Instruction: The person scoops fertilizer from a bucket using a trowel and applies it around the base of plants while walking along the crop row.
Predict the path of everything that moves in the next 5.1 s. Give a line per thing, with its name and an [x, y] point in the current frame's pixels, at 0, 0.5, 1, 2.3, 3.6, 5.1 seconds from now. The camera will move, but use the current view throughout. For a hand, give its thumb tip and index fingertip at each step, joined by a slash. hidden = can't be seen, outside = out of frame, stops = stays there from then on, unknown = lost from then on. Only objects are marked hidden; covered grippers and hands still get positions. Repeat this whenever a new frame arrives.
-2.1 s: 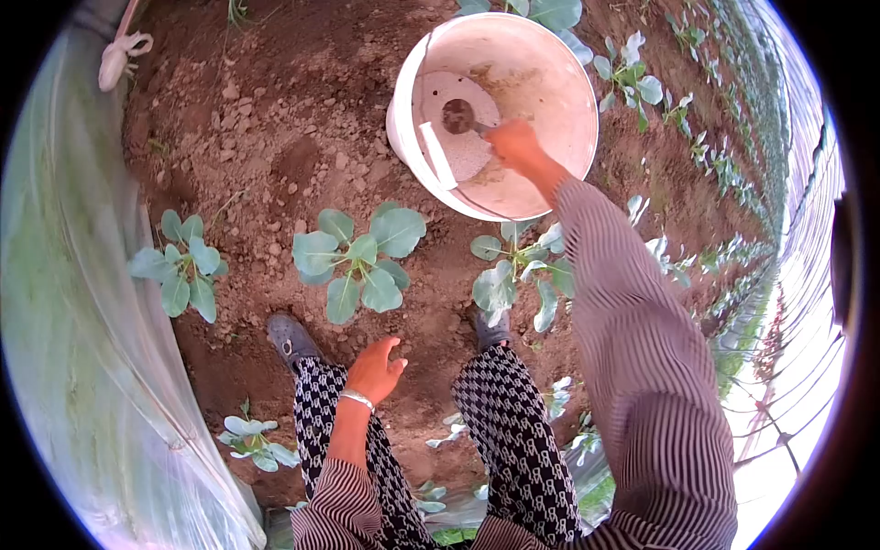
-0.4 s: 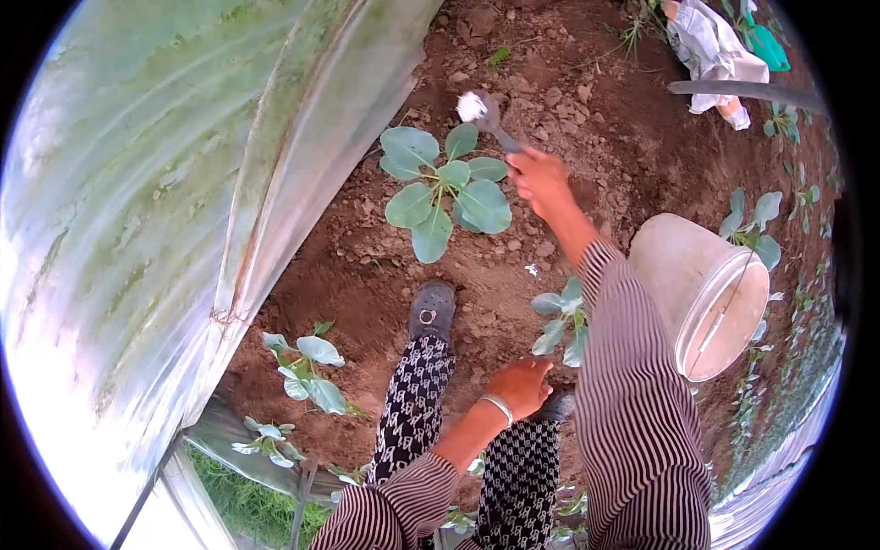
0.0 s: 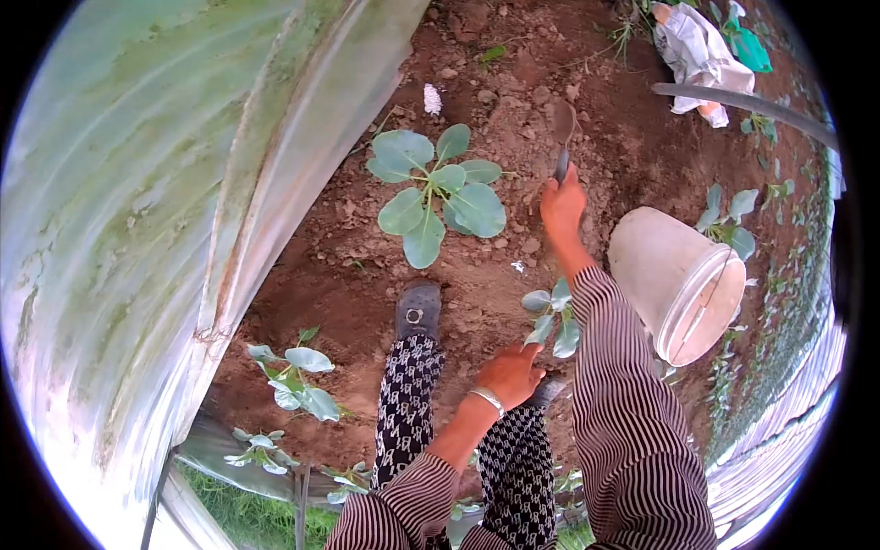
metal scoop with dark gray handle: [565, 143] [491, 138] [543, 126] [760, 332] [697, 305] hidden
left hand: [539, 372]/[533, 349] [538, 369]/[519, 349] [533, 367]/[529, 345] [556, 392]/[555, 370] [567, 392]/[565, 372] [561, 401]/[560, 384]
right hand: [552, 179]/[567, 164] [469, 159]/[489, 150] [518, 156]/[533, 145] [741, 379]/[742, 363] [703, 335]/[694, 324] [584, 342]/[593, 334]

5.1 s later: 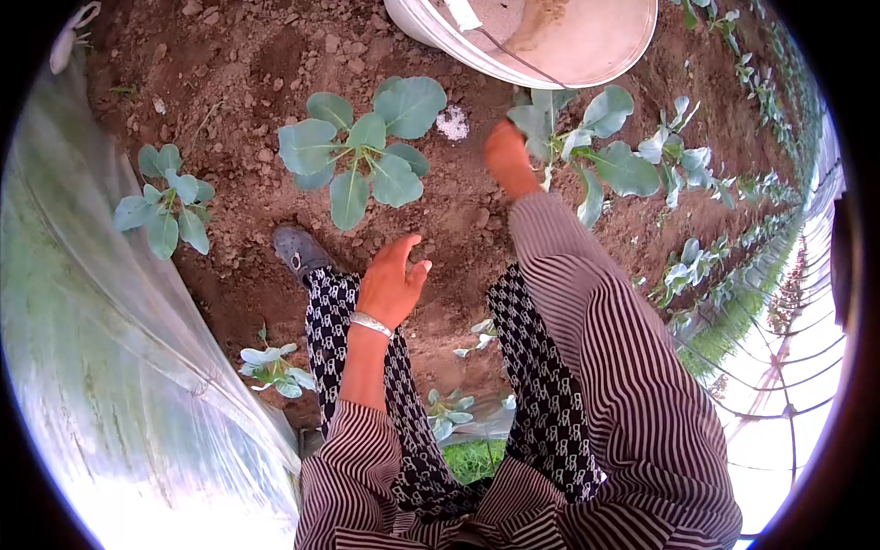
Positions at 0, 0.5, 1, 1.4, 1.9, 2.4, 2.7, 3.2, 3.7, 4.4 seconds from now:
metal scoop with dark gray handle: hidden [492, 135] [509, 223] [672, 261] [765, 116] outside outside outside [694, 96] [606, 166]
left hand: [424, 264]/[415, 240] [424, 264]/[415, 238] [421, 326]/[413, 313] [542, 337]/[534, 320] [694, 228]/[683, 218] [627, 162]/[604, 153] [644, 132]/[619, 119] [643, 174]/[630, 160] [634, 131]/[623, 104] [618, 199]/[598, 176]
right hand: [492, 143]/[498, 125] [492, 179]/[508, 147] [521, 267]/[535, 228] [677, 322]/[668, 297] [779, 188]/[763, 175] outside outside/[469, 2] [648, 17]/[619, 3] [713, 152]/[699, 129] [607, 185]/[602, 186]

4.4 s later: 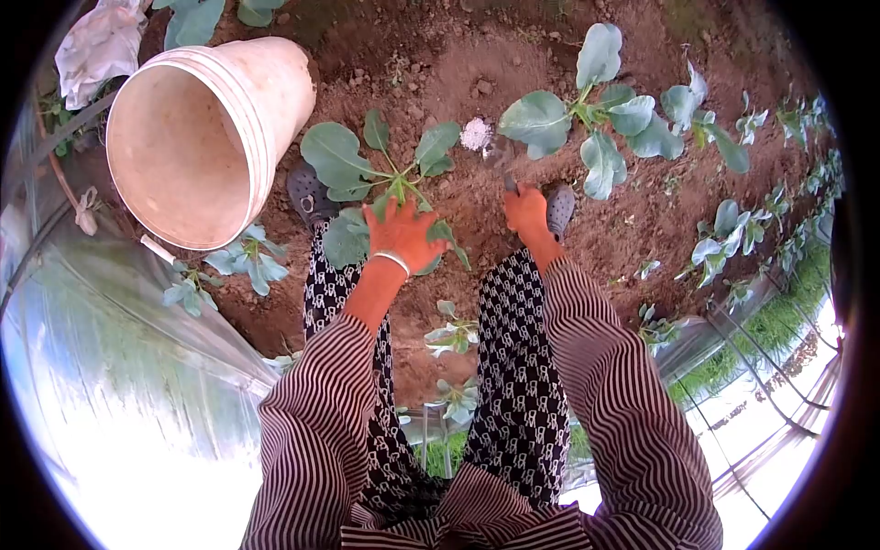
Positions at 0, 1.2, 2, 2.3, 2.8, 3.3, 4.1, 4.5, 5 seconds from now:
white plastic bucket: [209, 137] [209, 137] [209, 137] [210, 137] [102, 151] hidden hidden hidden hidden
metal scoop with dark gray handle: [505, 168] [449, 107] [588, 192] [679, 395] [586, 479] [749, 379] [696, 399] [708, 353] [731, 361]
left hand: [447, 242]/[431, 214] [442, 263]/[420, 230] [212, 231]/[250, 198] [245, 205]/[254, 191] [93, 290]/[112, 268] unknown
right hand: [504, 195]/[506, 193] [476, 152]/[468, 117] [592, 246]/[604, 193] [640, 450]/[672, 417] [563, 510]/[578, 486] [730, 418]/[737, 392] [672, 440]/[672, 416] [702, 376]/[692, 360] [734, 371]/[729, 363]

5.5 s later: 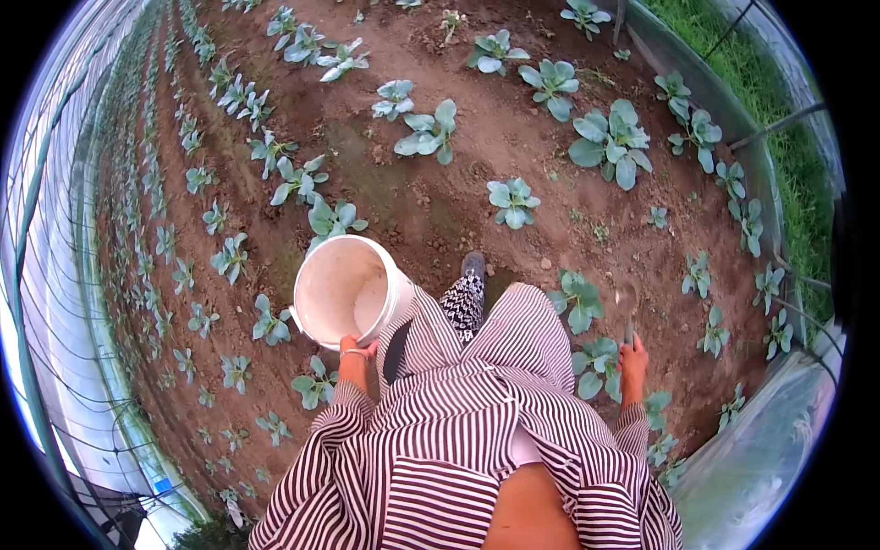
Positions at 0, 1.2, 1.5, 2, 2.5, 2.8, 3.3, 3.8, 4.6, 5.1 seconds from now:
white plastic bucket: [349, 291] [368, 172] [399, 186] [426, 199] [449, 198] [454, 201] [454, 201] [445, 201] [464, 208] [456, 184]
metal scoop with dark gray handle: [628, 316] [513, 235] [439, 185] [433, 201] [456, 200] [489, 246] [539, 319] [578, 349] [574, 415] [598, 424]
left hand: [355, 334]/[359, 333] [349, 194]/[351, 196] [362, 185]/[359, 187] [380, 178]/[376, 175] [410, 183]/[405, 181] [419, 185]/[414, 185] [422, 195]/[420, 196] [424, 209]/[419, 207] [429, 209]/[423, 215] [420, 195]/[414, 200]
right hand: [624, 346]/[629, 330] [512, 252]/[522, 252] [449, 196]/[451, 197] [429, 208]/[434, 211] [459, 228]/[461, 222] [483, 280]/[485, 271] [522, 342]/[523, 335] [567, 355]/[565, 354] [558, 427]/[554, 428] [579, 437]/[576, 436]

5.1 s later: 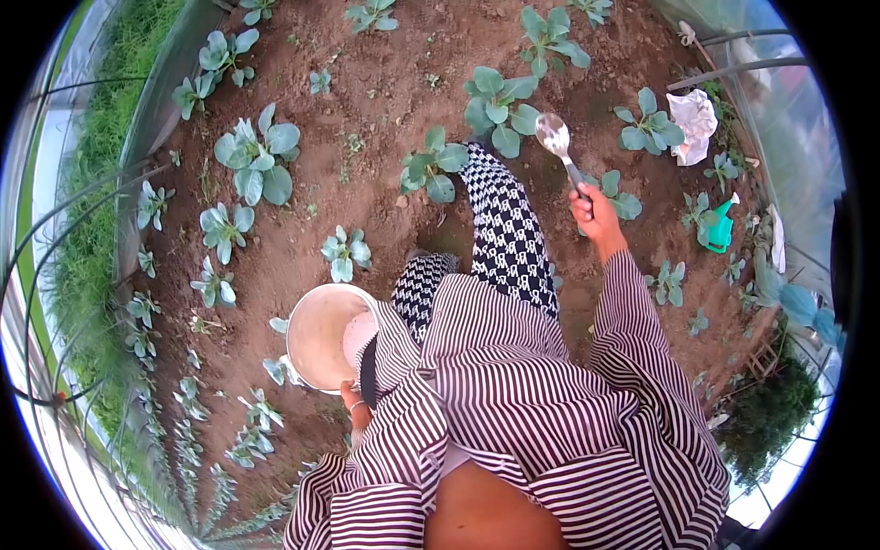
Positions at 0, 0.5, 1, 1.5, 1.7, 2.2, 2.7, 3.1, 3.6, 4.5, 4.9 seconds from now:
white plastic bucket: [334, 337] [320, 302] [312, 294] [358, 343] [363, 354] [356, 356] [337, 358] [334, 374] [328, 393] [321, 395] [318, 388]
metal scoop with dark gray handle: [564, 155] [590, 176] [478, 158] [360, 310] [366, 324] [364, 339] [371, 341] [389, 277] [402, 247] [404, 250] [314, 352]
left hand: [349, 378]/[356, 378] [326, 354]/[333, 350] [310, 354]/[316, 351] [344, 402]/[336, 404] [353, 416]/[344, 417] [349, 409]/[350, 410] [342, 412]/[344, 410] [346, 425]/[349, 422] [340, 437]/[345, 434] [330, 443]/[332, 440] [327, 434]/[328, 434]
right hand: [582, 185]/[581, 187] [609, 203]/[606, 210] [521, 186]/[509, 173] [378, 314]/[385, 312] [378, 324]/[386, 324] [393, 335]/[394, 329] [412, 342]/[403, 336] [418, 284]/[417, 282] [422, 257]/[428, 256] [429, 257]/[432, 258] [338, 349]/[341, 346]

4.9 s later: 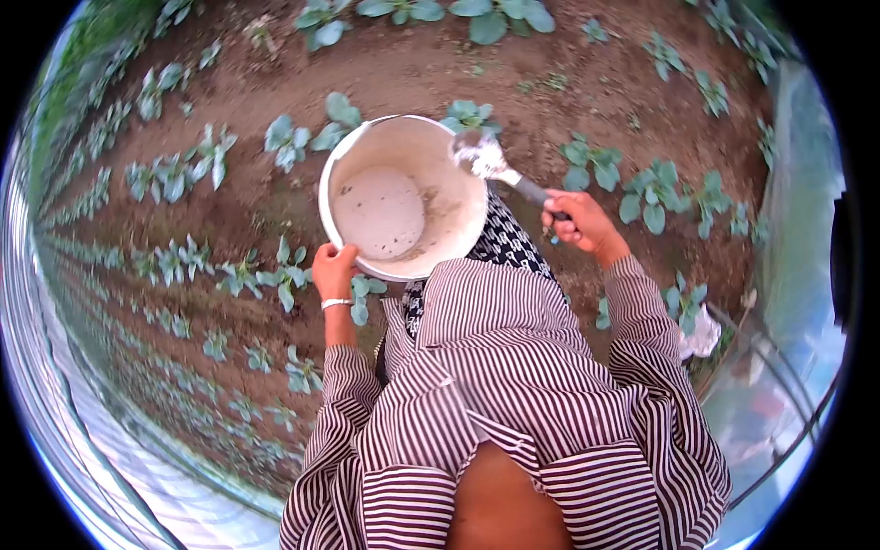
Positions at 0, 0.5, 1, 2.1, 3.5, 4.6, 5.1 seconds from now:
white plastic bucket: [403, 197] [419, 181] [317, 178] [239, 205] [239, 177] [176, 201] [167, 206]
metal scoop with dark gray handle: [506, 173] [410, 158] [349, 177] [380, 186] [289, 168] [194, 195] [171, 219]
left hand: [352, 248]/[346, 248] [354, 245]/[337, 236] [272, 217]/[262, 213] [210, 247]/[216, 249] [204, 215]/[205, 215] [160, 222]/[157, 219] [147, 230]/[148, 229]
right hand: [552, 202]/[542, 200] [419, 169]/[423, 179] [373, 200]/[374, 205] [387, 207]/[387, 209] [306, 205]/[311, 195] [202, 211]/[205, 216] [180, 237]/[182, 236]

